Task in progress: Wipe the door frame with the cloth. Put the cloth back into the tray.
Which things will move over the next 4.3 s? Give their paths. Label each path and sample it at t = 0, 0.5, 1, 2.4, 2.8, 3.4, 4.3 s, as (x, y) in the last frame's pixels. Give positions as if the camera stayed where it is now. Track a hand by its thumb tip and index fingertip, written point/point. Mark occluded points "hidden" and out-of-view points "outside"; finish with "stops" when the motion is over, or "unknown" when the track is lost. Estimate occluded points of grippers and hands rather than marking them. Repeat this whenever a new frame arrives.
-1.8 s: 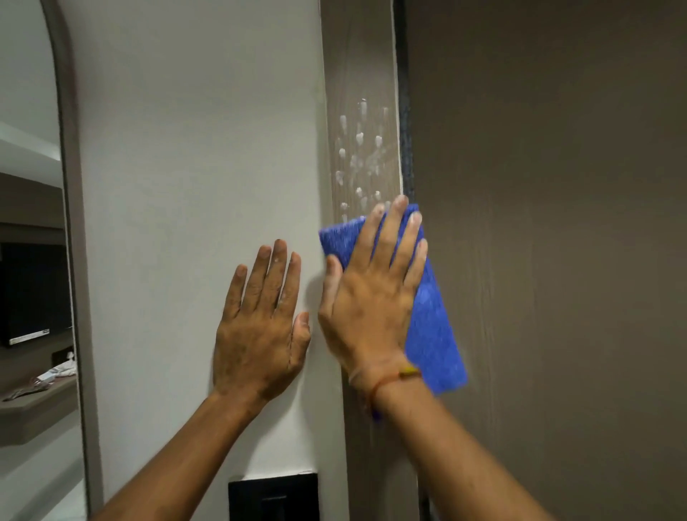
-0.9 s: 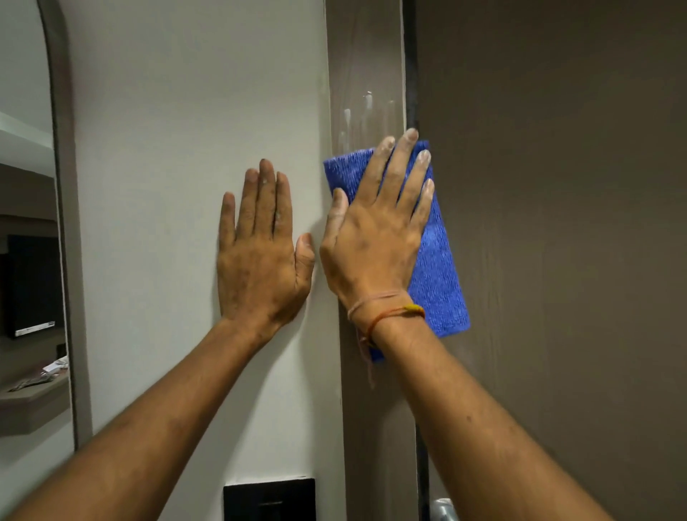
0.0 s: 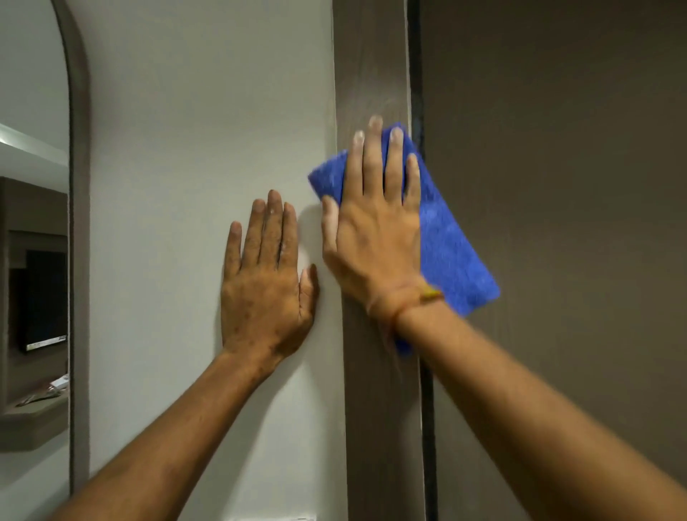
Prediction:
blue cloth: (413, 234) (425, 319) (413, 323) (415, 253) (537, 385) outside hidden
right hand: (331, 195)/(366, 132) (354, 281)/(394, 225) (333, 285)/(370, 228) (341, 212)/(375, 155) unknown

